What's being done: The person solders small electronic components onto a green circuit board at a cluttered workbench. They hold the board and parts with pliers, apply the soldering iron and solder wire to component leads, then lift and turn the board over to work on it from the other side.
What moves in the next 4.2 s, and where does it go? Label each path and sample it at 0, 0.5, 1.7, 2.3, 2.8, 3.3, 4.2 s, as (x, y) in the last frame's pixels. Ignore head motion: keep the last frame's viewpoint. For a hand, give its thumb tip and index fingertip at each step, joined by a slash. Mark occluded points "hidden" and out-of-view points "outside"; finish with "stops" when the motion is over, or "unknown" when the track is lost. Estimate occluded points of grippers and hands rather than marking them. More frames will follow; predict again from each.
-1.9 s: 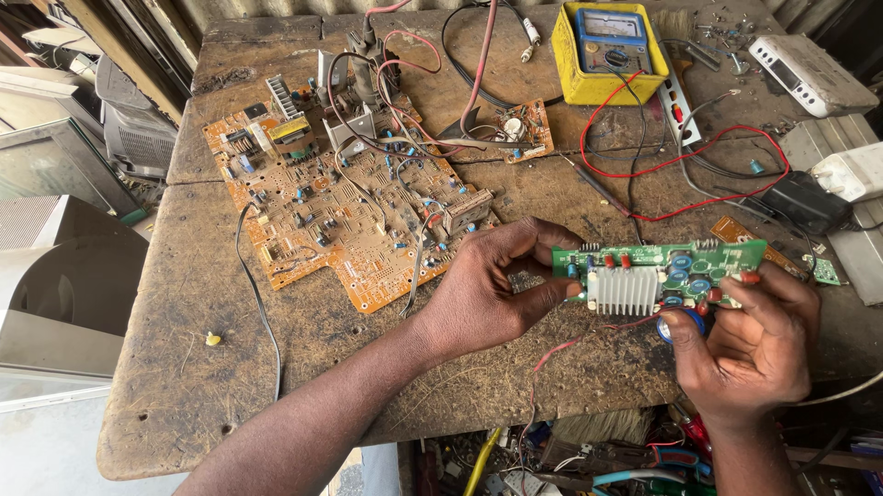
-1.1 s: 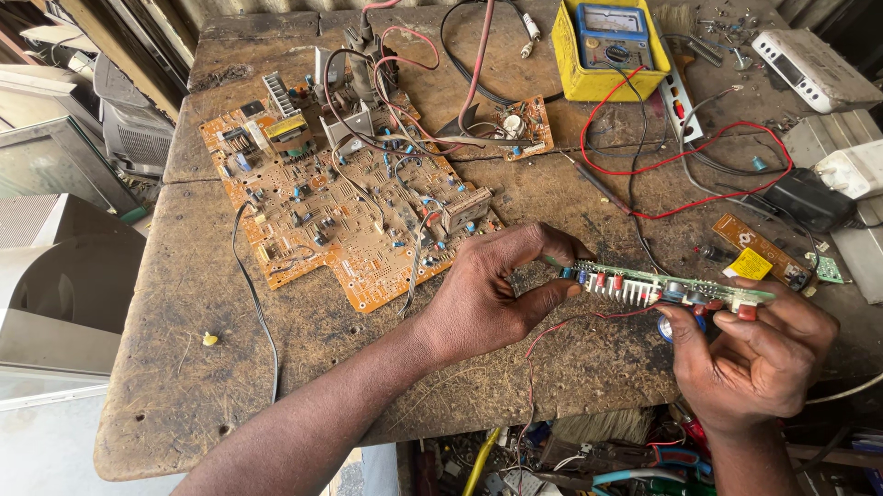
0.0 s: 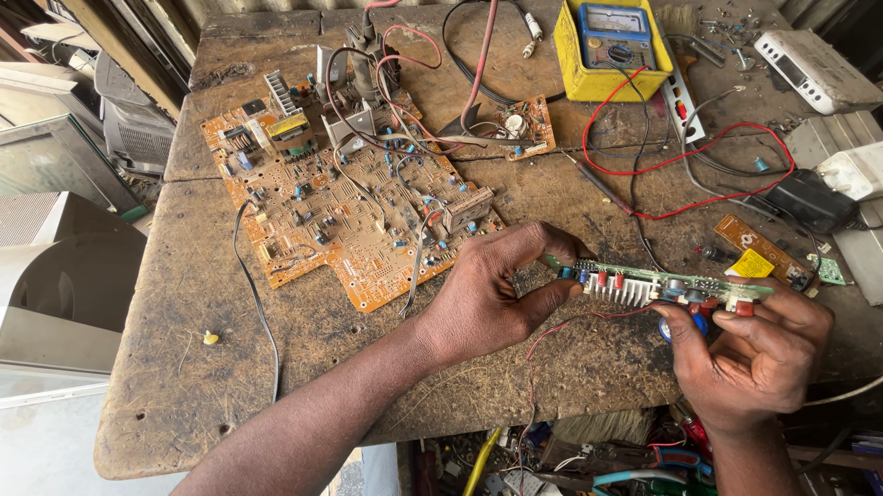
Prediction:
green circuit board with heatsink: (660, 287) (658, 286) (637, 291) (630, 277) (630, 278) (630, 276) (620, 285)
left hand: (573, 293)/(570, 262) (571, 293)/(570, 262) (564, 285)/(569, 258) (557, 290)/(571, 254) (560, 287)/(576, 233) (566, 262)/(552, 199) (562, 275)/(574, 251)
right hand: (662, 308)/(735, 313) (659, 308)/(731, 308) (671, 311)/(714, 293) (666, 308)/(670, 317) (662, 304)/(676, 312) (675, 293)/(711, 270) (709, 272)/(716, 251)

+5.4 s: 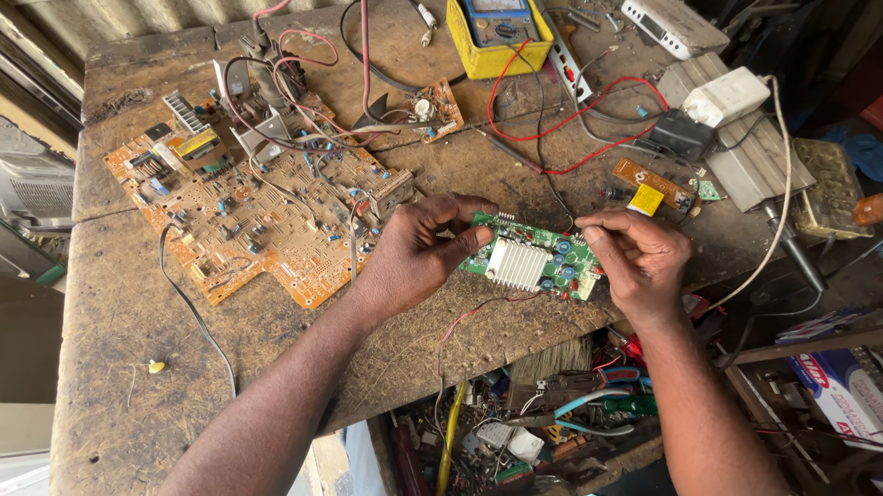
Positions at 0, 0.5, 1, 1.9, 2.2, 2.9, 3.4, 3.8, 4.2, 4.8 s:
green circuit board with heatsink: (533, 258) (513, 244) (502, 234) (524, 239) (527, 246) (532, 262) (535, 267) (531, 269) (531, 270) (530, 304)
blue-handled needle-nose pliers: (571, 413) (571, 413) (571, 413) (621, 407) (681, 382) (567, 391) (563, 388) (561, 387) (560, 387) (563, 418)
thin red wire: (458, 321) (458, 321) (388, 315) (482, 351) (476, 357) (483, 378) (486, 382) (486, 387) (486, 386) (495, 424)
left hand: (486, 237)/(496, 218) (475, 198)/(474, 175) (484, 203)/(493, 200) (543, 220)/(529, 171) (544, 229)/(542, 183) (557, 246)/(561, 197) (557, 253)/(560, 202) (558, 255)/(561, 204) (556, 256)/(558, 206) (560, 295)/(564, 241)
right hand: (593, 230)/(587, 222) (560, 245)/(564, 230) (566, 278)/(581, 255) (639, 422)/(636, 391) (694, 396)/(665, 352) (587, 410)/(552, 376) (583, 401)/(548, 373) (584, 401)/(546, 373) (581, 405)/(545, 373) (586, 435)/(553, 418)

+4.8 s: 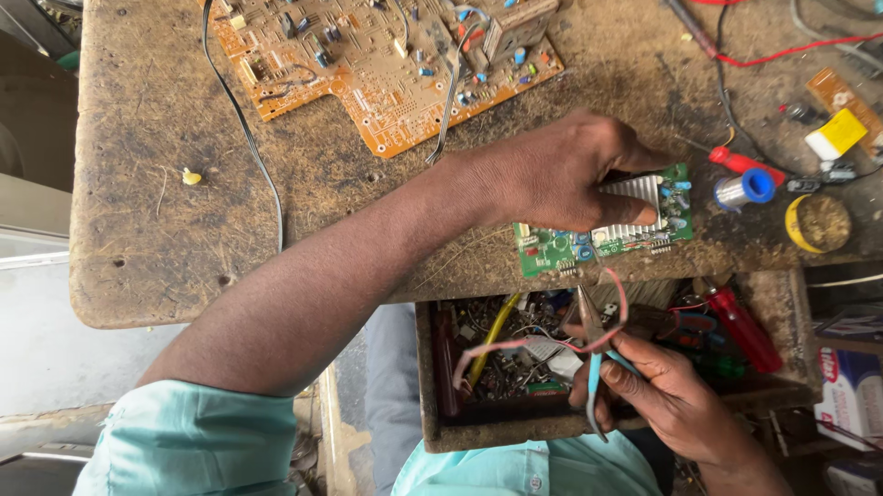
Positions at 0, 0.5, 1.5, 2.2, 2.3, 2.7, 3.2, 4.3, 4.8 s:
green circuit board with heatsink: (610, 225) (591, 227) (592, 229) (592, 230) (593, 231) (594, 230) (586, 232) (594, 233) (595, 235)
blue-handled needle-nose pliers: (597, 347) (600, 360) (587, 346) (592, 346) (595, 346) (599, 349) (587, 348) (603, 338) (611, 333)
thin red wire: (552, 342) (446, 259) stops
left hand: (654, 223)/(680, 161) (596, 278)/(667, 155) (533, 263)/(639, 215) (535, 260)/(643, 214) (534, 260)/(641, 214) (536, 260)/(637, 213) (520, 282)/(629, 209) (523, 275)/(634, 214) (527, 274)/(641, 222)
right hand: (608, 367)/(576, 341) (611, 380)/(578, 349) (592, 367)/(563, 334) (598, 367)/(571, 335) (605, 369)/(576, 345) (606, 369)/(581, 352) (594, 373)/(570, 349) (619, 366)/(591, 335) (629, 360)/(603, 325)

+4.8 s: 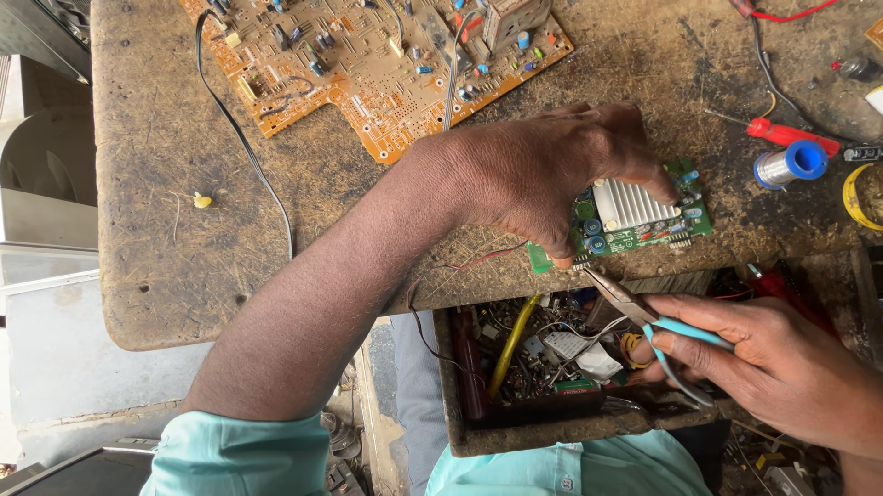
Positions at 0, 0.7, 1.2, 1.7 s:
left hand: (551, 266)/(673, 203) (553, 256)/(674, 210) (591, 252)/(688, 209) (536, 279)/(674, 205)
right hand: (669, 348)/(639, 311) (671, 342)/(642, 296) (676, 352)/(655, 298) (666, 365)/(645, 333)

